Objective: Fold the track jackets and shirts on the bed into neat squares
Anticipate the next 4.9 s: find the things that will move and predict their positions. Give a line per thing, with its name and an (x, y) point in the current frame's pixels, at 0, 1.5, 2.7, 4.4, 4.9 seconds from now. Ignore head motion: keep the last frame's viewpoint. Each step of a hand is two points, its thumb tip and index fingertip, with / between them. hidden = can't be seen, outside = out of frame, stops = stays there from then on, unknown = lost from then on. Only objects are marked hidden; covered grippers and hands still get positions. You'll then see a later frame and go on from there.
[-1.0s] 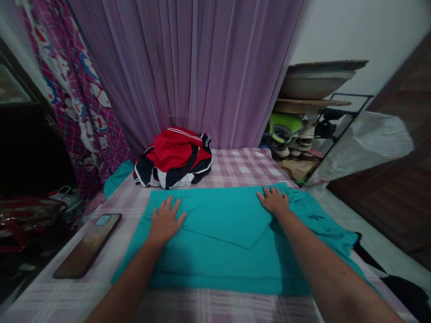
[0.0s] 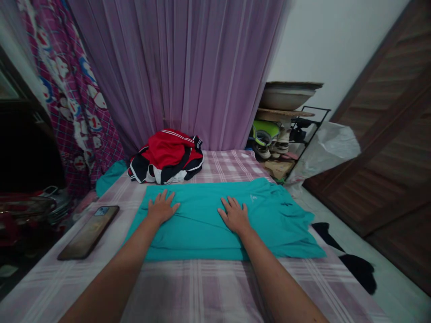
smartphone in dark case: (90, 231) (90, 231) (95, 226) (102, 222) (95, 224)
left hand: (178, 203)/(173, 193) (144, 215)/(143, 205) (109, 222)/(98, 216) (111, 214)/(115, 209) (105, 227)/(94, 222)

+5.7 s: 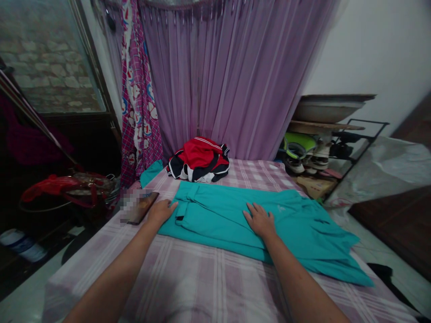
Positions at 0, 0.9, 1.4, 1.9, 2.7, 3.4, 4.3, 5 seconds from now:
turquoise long-sleeved top: (245, 226) (245, 226) (239, 204) (225, 217) (267, 226) (262, 228) (243, 217) (243, 224)
left hand: (177, 203)/(171, 205) (175, 203)/(170, 216) (175, 211)/(172, 214) (175, 205)/(180, 198) (257, 227)/(257, 223) (228, 181)/(225, 179) (208, 209)/(206, 213) (213, 220)/(205, 211)
right hand: (245, 212)/(247, 204) (205, 198)/(204, 194) (186, 183)/(185, 181) (195, 177)/(192, 177) (252, 177)/(249, 181) (285, 193)/(295, 188) (241, 178)/(241, 168) (278, 227)/(272, 218)

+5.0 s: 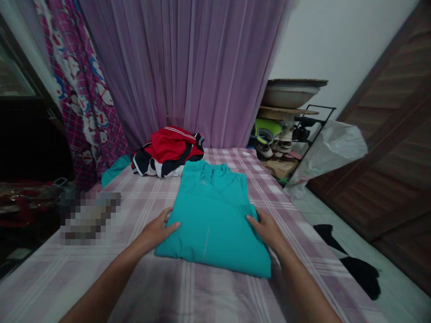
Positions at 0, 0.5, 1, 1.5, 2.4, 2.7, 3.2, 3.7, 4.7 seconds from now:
turquoise long-sleeved top: (214, 217) (209, 213) (213, 212) (213, 212) (213, 212) (213, 215) (215, 204) (218, 223) (208, 210)
left hand: (181, 220)/(176, 209) (176, 205)/(174, 205) (203, 220)/(204, 208) (203, 225)/(199, 206) (188, 222)/(189, 208) (173, 250)/(178, 233) (169, 227)/(174, 220) (167, 187)/(164, 195) (181, 193)/(171, 185)
right hand: (246, 215)/(242, 207) (240, 204)/(242, 198) (228, 210)/(228, 194) (228, 223)/(229, 208) (228, 233)/(227, 215) (251, 277)/(238, 232) (257, 240)/(252, 226) (270, 198)/(273, 186) (235, 196)/(246, 189)

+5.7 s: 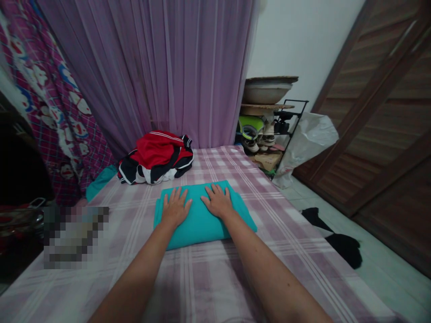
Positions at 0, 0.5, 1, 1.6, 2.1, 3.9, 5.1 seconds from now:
turquoise long-sleeved top: (201, 215) (201, 215) (202, 212) (221, 148) (225, 158) stops
red, navy and white track jacket: (158, 156) (158, 156) (158, 156) (158, 156) (158, 156) (170, 190) (197, 191)
left hand: (189, 200)/(186, 190) (166, 210)/(157, 202) (165, 208)/(159, 199) (194, 143)/(187, 131) (192, 186)/(193, 179) (183, 226)/(187, 225) (149, 177)/(151, 171)
right hand: (203, 196)/(207, 187) (227, 199)/(230, 190) (231, 199)/(232, 198) (243, 136)/(249, 127) (222, 172)/(223, 165) (185, 194)/(189, 182) (225, 185)/(225, 174)

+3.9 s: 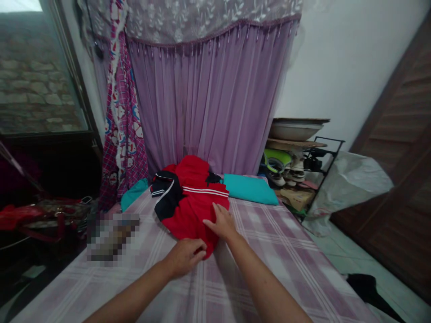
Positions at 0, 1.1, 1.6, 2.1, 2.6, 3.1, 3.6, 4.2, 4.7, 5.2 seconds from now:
red, navy and white track jacket: (192, 211) (218, 217) (216, 222) (217, 219) (224, 228) (227, 221) (233, 233) (250, 239) (221, 213) (221, 240)
left hand: (204, 253)/(207, 253) (179, 197)/(181, 191) (207, 205)/(212, 201) (192, 243)/(194, 232) (201, 265)/(206, 267) (197, 238)/(194, 221) unknown
right hand: (208, 219)/(212, 207) (249, 219)/(249, 206) (219, 211)/(219, 214) (208, 247)/(211, 223) (262, 219)/(260, 211) (216, 245)/(229, 222) (235, 245)/(230, 222) (272, 260)/(246, 251) (280, 223)/(254, 209) (259, 211)/(258, 213)

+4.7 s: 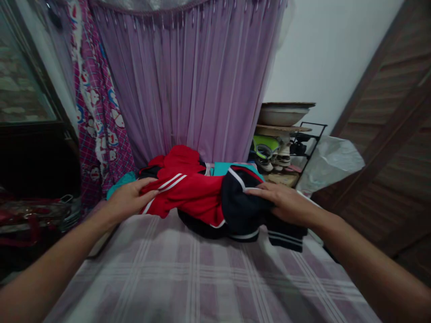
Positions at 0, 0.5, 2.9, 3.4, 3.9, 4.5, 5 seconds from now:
red, navy and white track jacket: (212, 202) (212, 225) (205, 197) (207, 213) (209, 210) (209, 202) (206, 197)
left hand: (160, 194)/(163, 184) (178, 208)/(175, 200) (149, 154)/(146, 155) (172, 224)/(174, 217) (169, 194)/(170, 192) (177, 186)/(177, 183) (174, 198)/(181, 192)
right hand: (269, 206)/(243, 195) (249, 197)/(248, 198) (276, 173)/(275, 173) (256, 216)/(260, 223) (224, 252)/(222, 245) (253, 189)/(251, 189) (224, 194)/(224, 195)

